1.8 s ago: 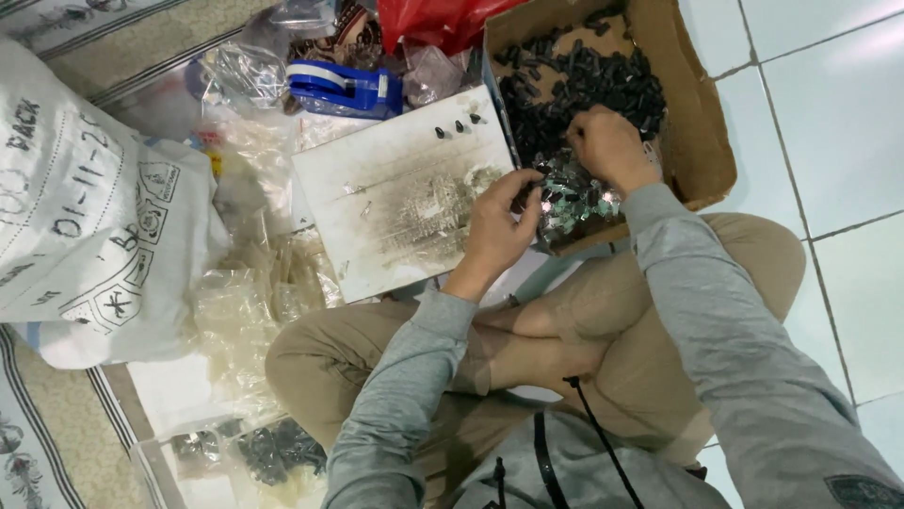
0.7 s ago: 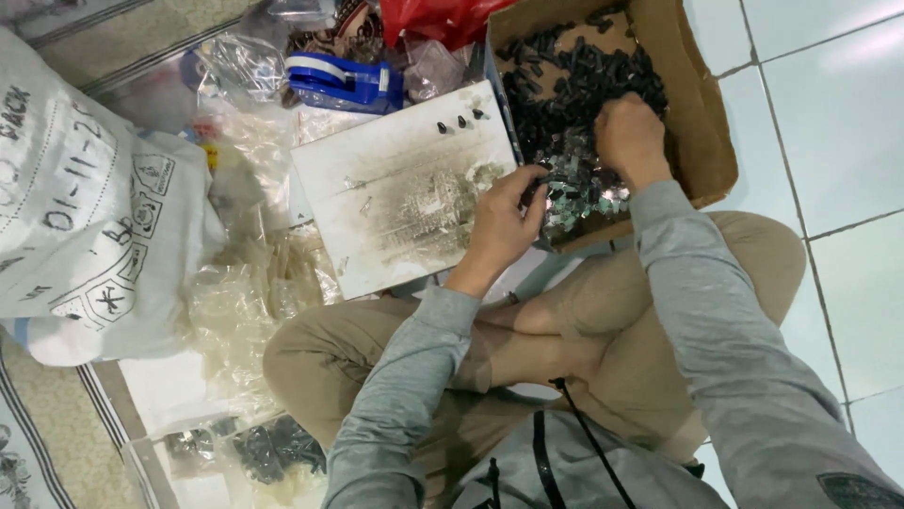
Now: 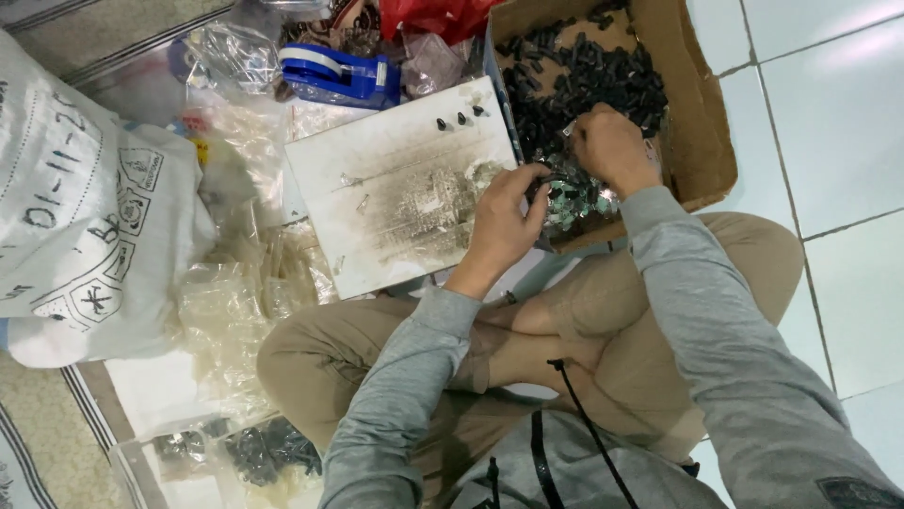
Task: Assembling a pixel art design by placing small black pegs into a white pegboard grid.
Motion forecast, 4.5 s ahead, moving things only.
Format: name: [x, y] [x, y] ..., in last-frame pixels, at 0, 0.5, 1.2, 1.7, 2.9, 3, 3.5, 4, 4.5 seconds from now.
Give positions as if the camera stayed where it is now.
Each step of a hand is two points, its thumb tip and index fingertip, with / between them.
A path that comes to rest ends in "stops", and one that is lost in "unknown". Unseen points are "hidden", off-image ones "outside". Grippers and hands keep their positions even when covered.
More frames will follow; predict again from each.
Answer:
small black peg: [540, 181] [502, 164] [494, 164] [503, 163] hidden hidden [425, 137] [426, 124] [426, 124]
left hand: [546, 185]/[549, 170] [492, 170]/[493, 155] [485, 175]/[483, 158] [493, 174]/[493, 159] [417, 171]/[399, 139] [415, 166]/[395, 133] [415, 165]/[407, 134] [417, 163]/[399, 135] [567, 200]/[579, 186]
right hand: [580, 134]/[580, 135] [542, 142]/[538, 140] [508, 161]/[505, 164] [514, 160]/[507, 164] [448, 137]/[452, 134] [432, 130]/[433, 129] [425, 134]/[430, 128] [443, 130]/[456, 119] [644, 169]/[656, 154]

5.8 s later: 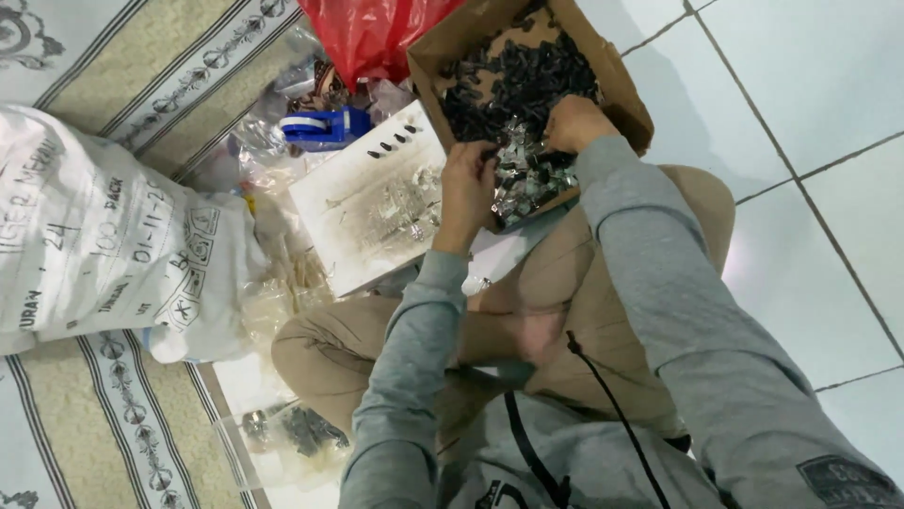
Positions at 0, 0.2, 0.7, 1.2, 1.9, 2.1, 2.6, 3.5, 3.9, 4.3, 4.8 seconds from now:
small black peg: hidden hidden [466, 158] [461, 159] [412, 174] [384, 200] [410, 187] stops
left hand: [491, 163]/[493, 147] [482, 184]/[484, 171] [464, 161]/[460, 144] [461, 159]/[457, 141] [404, 183]/[402, 168] [376, 210]/[374, 199] [395, 198]/[391, 190] [392, 198]/[391, 191] [398, 200]/[396, 192] [392, 196]/[391, 185] [397, 198]/[400, 189]
right hand: [550, 137]/[552, 137] [536, 145]/[536, 134] [522, 134]/[515, 130] [531, 138]/[534, 136] [445, 153]/[442, 155] [421, 182]/[418, 180] [415, 186]/[414, 185] [411, 194]/[408, 198] [413, 192]/[410, 195] [418, 177]/[415, 172] [409, 184]/[409, 193]

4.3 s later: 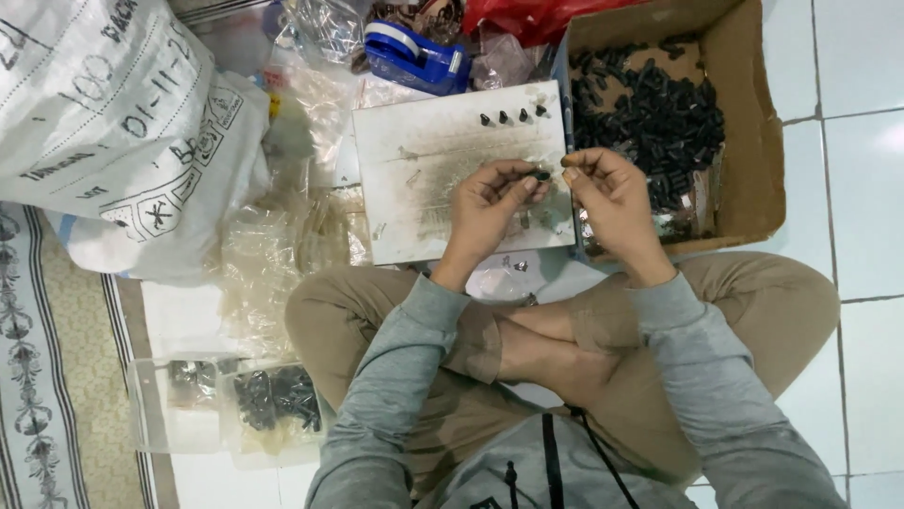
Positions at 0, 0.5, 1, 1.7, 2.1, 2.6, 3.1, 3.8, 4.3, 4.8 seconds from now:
small black peg: [541, 174] [545, 178] [548, 184] [529, 164] [510, 149] [488, 132] [468, 116] stops
left hand: [532, 179]/[533, 166] [534, 183]/[537, 173] [541, 187]/[544, 177] [516, 167]/[519, 157] [452, 158]/[441, 126] [455, 150]/[454, 121] [450, 151]/[440, 123] [578, 219]/[559, 234] [627, 180]/[626, 173] [636, 164]/[647, 142]
right hand: [571, 170]/[568, 162] [562, 175]/[556, 184] [559, 186]/[552, 198] [532, 168]/[530, 169] [470, 127]/[474, 125] [465, 131]/[472, 125] [477, 125]/[484, 115] [642, 179]/[658, 164] [672, 165]/[670, 158] [669, 152]/[666, 163]

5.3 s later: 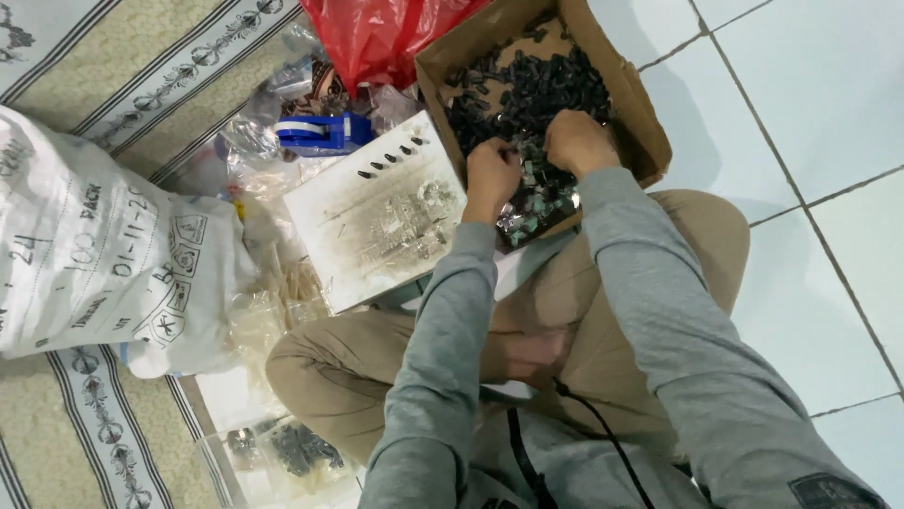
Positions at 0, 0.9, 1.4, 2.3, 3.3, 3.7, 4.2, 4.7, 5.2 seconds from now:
small black peg: hidden hidden [400, 194] [387, 199] [380, 203] [380, 198] [371, 197] [363, 196] [355, 195]
left hand: [511, 154]/[511, 148] [513, 166]/[515, 164] [382, 205]/[389, 193] [353, 210]/[353, 199] [356, 212]/[357, 200] [349, 210]/[353, 197] [333, 228]/[320, 209] [341, 219]/[331, 193] [339, 216]/[331, 192]
right hand: [556, 147]/[558, 156] [531, 156]/[546, 154] [447, 160]/[445, 161] [371, 199]/[371, 203] [359, 215]/[347, 206] [369, 213]/[355, 189] [338, 191]/[337, 184] stops

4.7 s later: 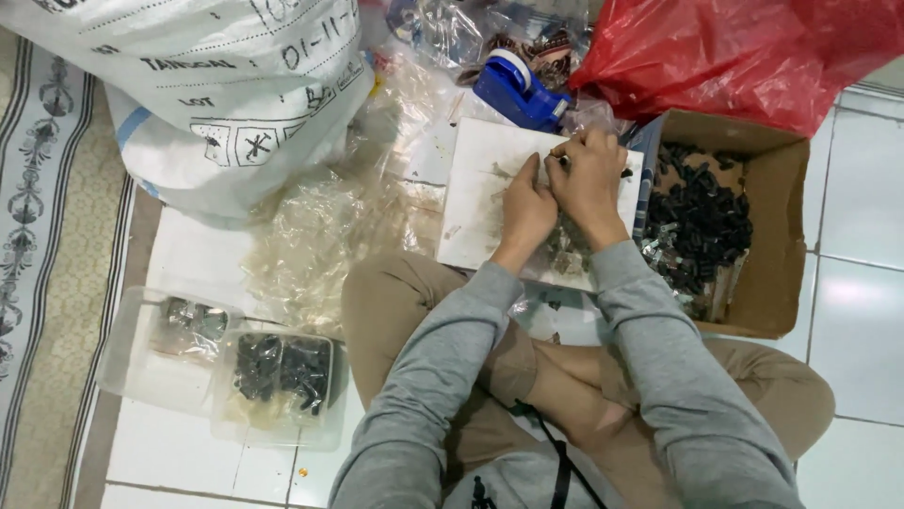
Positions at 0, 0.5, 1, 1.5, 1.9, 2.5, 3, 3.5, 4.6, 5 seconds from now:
small black peg: [557, 177] [538, 168] [545, 157] stops
small black peg: hidden hidden hidden hidden hidden hidden [654, 212] [617, 215] [618, 217] [615, 205]
left hand: [538, 184]/[535, 153] [539, 181]/[538, 153] [604, 199]/[610, 176] [672, 244]/[671, 251] [648, 235]/[643, 240] [659, 235]/[656, 242] [673, 222]/[676, 211] [619, 211]/[624, 212] [628, 210]/[639, 208] [611, 199]/[622, 196]
right hand: [551, 161]/[557, 157] [546, 164]/[554, 156] [699, 200]/[708, 190] [659, 258]/[650, 247] [673, 247]/[665, 247] [687, 243]/[679, 236] [712, 216]/[703, 213] [646, 223]/[640, 223] [629, 222]/[624, 223] [621, 213]/[622, 206]

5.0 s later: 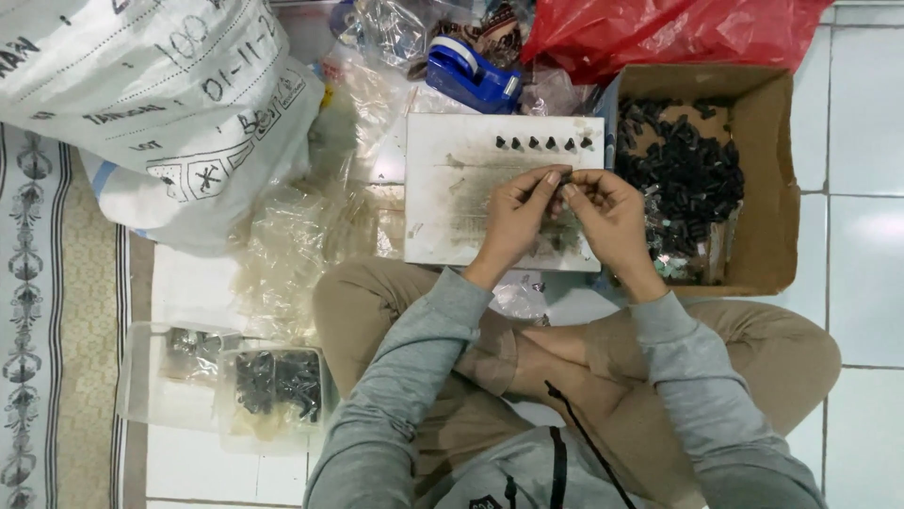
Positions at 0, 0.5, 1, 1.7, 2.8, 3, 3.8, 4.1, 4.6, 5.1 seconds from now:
small black peg: [565, 178] hidden hidden [486, 137] stops
small black peg: hidden hidden hidden hidden hidden hidden hidden hidden [661, 181] [683, 167]
left hand: [551, 173]/[564, 168] [465, 171]/[456, 143] [468, 165]/[468, 138] [563, 180]/[554, 186] [631, 198]/[631, 185] [633, 191]/[637, 189] [637, 192]/[639, 187] [644, 193]/[649, 190] [661, 190]/[667, 179] [682, 176]/[685, 159]
right hand: [564, 186]/[565, 179] [482, 135]/[487, 130] [484, 141]/[490, 136] [637, 157]/[654, 144] [677, 202]/[667, 209] [668, 201]/[660, 212] [665, 202]/[656, 212] [673, 200]/[659, 201] [674, 182]/[675, 177] [721, 168]/[716, 157]

